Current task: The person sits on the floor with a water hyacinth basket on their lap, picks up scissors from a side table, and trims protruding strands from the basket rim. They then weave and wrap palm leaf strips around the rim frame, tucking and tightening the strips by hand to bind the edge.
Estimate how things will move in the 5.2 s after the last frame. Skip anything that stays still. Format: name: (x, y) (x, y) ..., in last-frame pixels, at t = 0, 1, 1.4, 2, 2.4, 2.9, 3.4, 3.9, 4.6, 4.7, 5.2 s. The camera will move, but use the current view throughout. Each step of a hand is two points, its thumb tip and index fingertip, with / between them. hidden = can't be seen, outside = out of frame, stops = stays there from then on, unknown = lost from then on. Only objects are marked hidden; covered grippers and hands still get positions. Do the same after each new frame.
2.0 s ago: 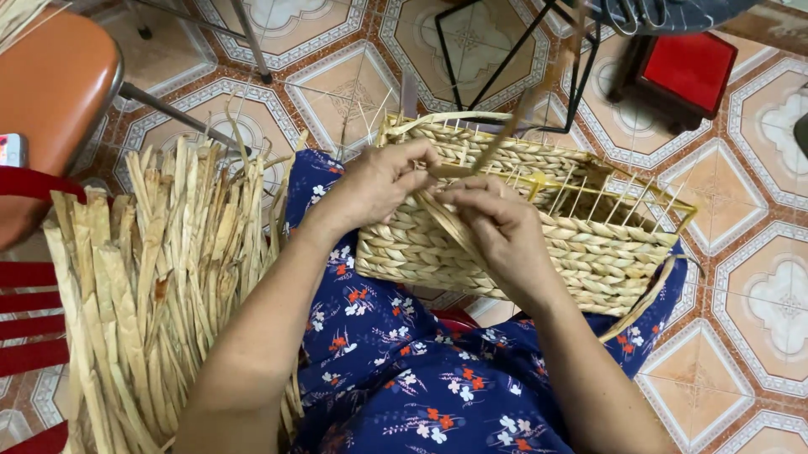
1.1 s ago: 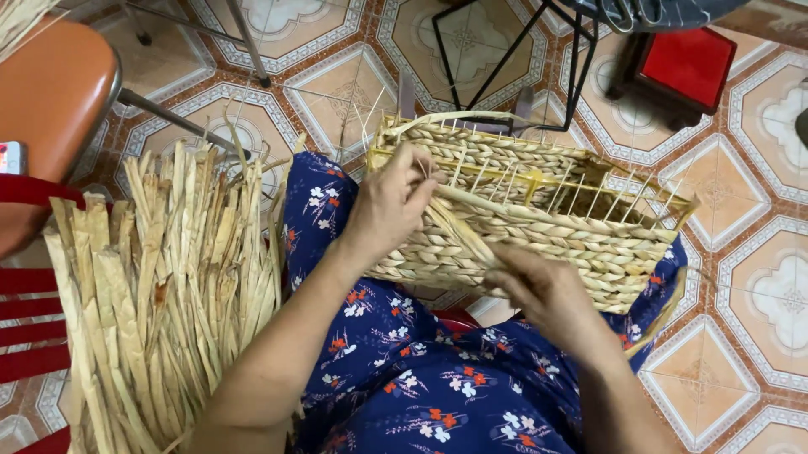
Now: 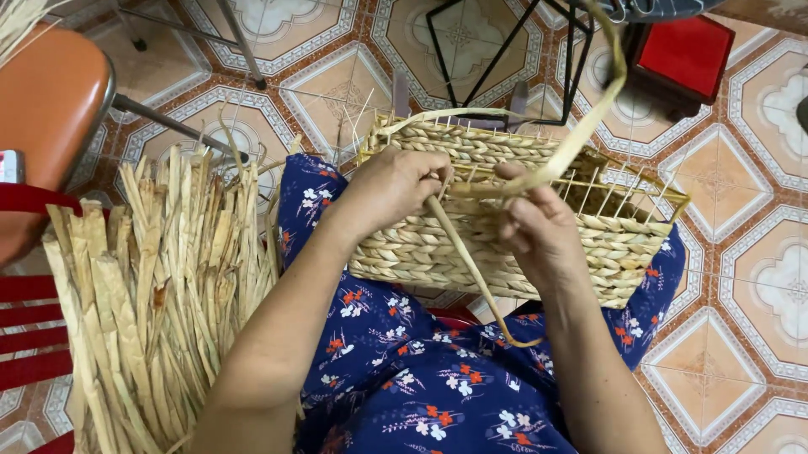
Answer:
short dried leaf strip: (480, 277) (509, 194) (522, 114) (540, 205) (553, 205) (507, 216) (502, 246) (502, 256) (540, 214) (543, 183) (549, 146)
long dried leaf strip with curled tip: (568, 151) (633, 262) (607, 275) (538, 263) (528, 269) (618, 158) (636, 126) (635, 243) (654, 265) (671, 272) (611, 272)
left hand: (441, 185)/(444, 183) (456, 200)/(459, 187) (454, 180)/(452, 176) (461, 192)/(466, 182) (466, 193)/(457, 171) (473, 193)/(466, 187) (469, 185)/(469, 184) (478, 197)/(490, 188) (489, 205)/(489, 189) (491, 202)/(488, 192) (489, 189)/(488, 184)
right hand: (517, 205)/(506, 177) (536, 208)/(530, 184) (500, 211)/(486, 176) (534, 205)/(527, 195) (535, 254)/(520, 245) (532, 231)/(529, 207) (511, 213)/(497, 201) (571, 218)/(556, 214) (600, 239)/(564, 225) (648, 240)/(580, 203) (521, 218)/(505, 200)

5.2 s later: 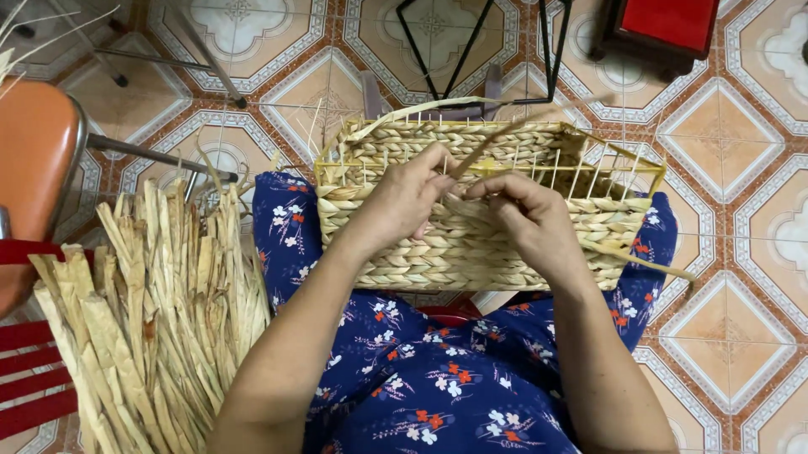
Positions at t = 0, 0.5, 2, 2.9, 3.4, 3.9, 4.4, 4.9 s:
woven water hyacinth basket: (486, 207) (483, 205) (469, 210) (469, 210) (480, 206) stops
short dried leaf strip: (511, 126) (546, 198) (532, 206) (532, 206) (543, 207) (561, 194) (564, 207) (504, 215)
long dried leaf strip with curled tip: (593, 247) (515, 238) (526, 244) (513, 246) (548, 270) (588, 301) (587, 303) (534, 228)
long tapered dried leaf strip: hidden hidden hidden (477, 266) (534, 268) (605, 270) (594, 261) (653, 274)
left hand: (455, 181)/(454, 176) (459, 192)/(470, 184) (151, 308)/(129, 304) (430, 299)/(431, 275) (448, 212)/(449, 190) (445, 216)/(446, 204) (453, 207)/(448, 199) (469, 214)/(471, 194)
right hand: (493, 205)/(475, 190) (513, 198)/(513, 190) (562, 234)/(555, 244) (596, 213)/(589, 213) (783, 284)/(780, 276) (473, 207)/(481, 188) (461, 210)/(473, 196) (509, 237)/(514, 220)

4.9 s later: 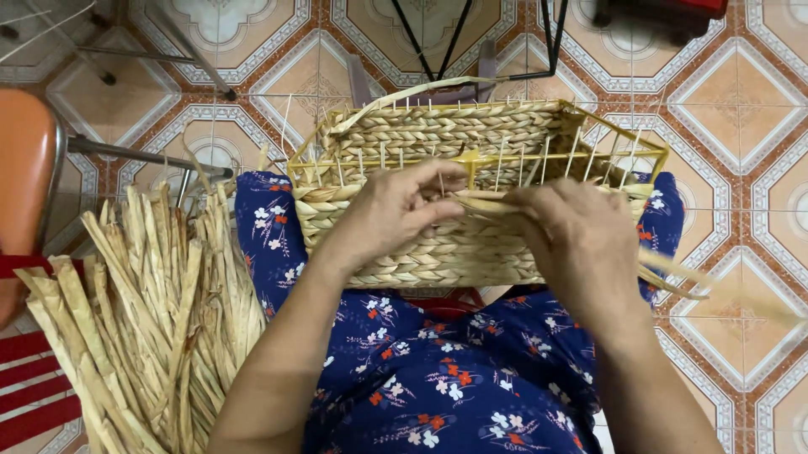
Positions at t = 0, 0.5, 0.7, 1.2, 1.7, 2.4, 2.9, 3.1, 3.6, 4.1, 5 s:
woven water hyacinth basket: (473, 195) (467, 195) (461, 195) (462, 202) (457, 204) (455, 200) (460, 198) (455, 195) (447, 199) (456, 191) (465, 188)
long dried leaf strip with curled tip: (530, 211) (456, 67) (420, 57) (255, 271) (309, 169) (330, 181) (525, 127) (524, 152) (556, 160) (542, 144) (355, 154)
long tapered dried leaf strip: (650, 259) (610, 264) (602, 260) (564, 248) (564, 248) (564, 248) (564, 248) (564, 248) (564, 248) (564, 248) (498, 269)
left hand: (457, 201)/(459, 179) (459, 235)/(445, 216) (458, 214)/(450, 183) (460, 197)/(448, 179) (443, 194)/(445, 182) (439, 188)/(438, 175) (441, 189)/(438, 173) (437, 189)/(435, 172) (478, 193)/(474, 165) (458, 182)/(459, 172) (351, 160)/(358, 161)
right hand: (499, 224)/(503, 205) (468, 193)/(465, 171) (475, 200)/(463, 174) (469, 128)/(452, 123) (463, 162)/(464, 169) (467, 164)/(445, 162) (545, 125)/(547, 127) (560, 91)/(554, 71) (517, 158)/(493, 168) (595, 142)/(570, 138) (496, 287)/(488, 255)

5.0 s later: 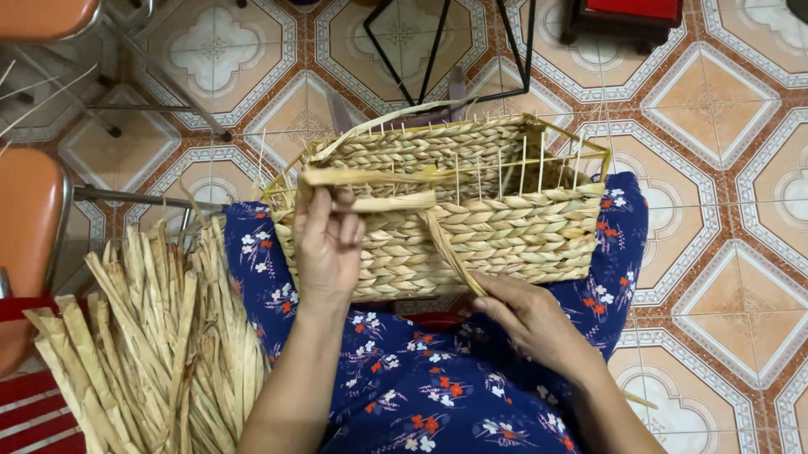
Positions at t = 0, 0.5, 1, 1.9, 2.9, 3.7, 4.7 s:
woven water hyacinth basket: (442, 211) (433, 213) (439, 215) (435, 217) (435, 212) (432, 217) (426, 217)
long dried leaf strip with curled tip: (335, 189) (445, 126) (599, 248) (492, 234) (493, 254) (564, 163) (504, 240)
long tapered dried leaf strip: (473, 284) (478, 280) (482, 276) (629, 173) (591, 176) (608, 256) (645, 224)
left hand: (329, 195)/(336, 196) (562, 197)/(592, 147) (411, 222)/(414, 192) (429, 195)/(432, 192) (467, 213)/(481, 187) (455, 198)/(457, 196) (459, 202)/(463, 185)
right hand: (480, 302)/(471, 272) (472, 248)/(474, 195) (541, 232)/(523, 227) (563, 203)/(539, 177) (522, 196)/(519, 187) (505, 209)/(501, 194) (531, 233)/(520, 224)

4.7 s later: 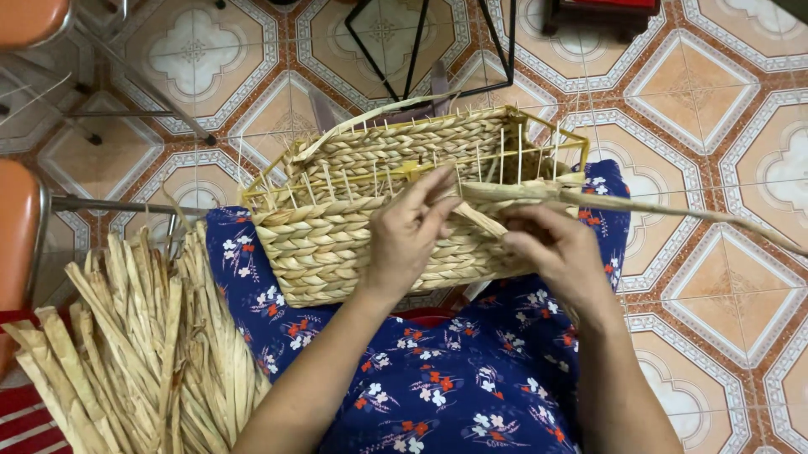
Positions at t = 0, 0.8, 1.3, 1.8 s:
long dried leaf strip with curled tip: (495, 230) (570, 155) (618, 172) (657, 146)
long tapered dried leaf strip: (631, 206) (621, 213) (545, 251) (539, 254)
left hand: (447, 194)/(451, 176) (466, 186)/(460, 187) (472, 177)/(467, 177) (486, 197)/(490, 194)
right hand: (522, 221)/(510, 212) (538, 213)/(517, 199) (525, 210)/(501, 199) (532, 190)/(534, 183)

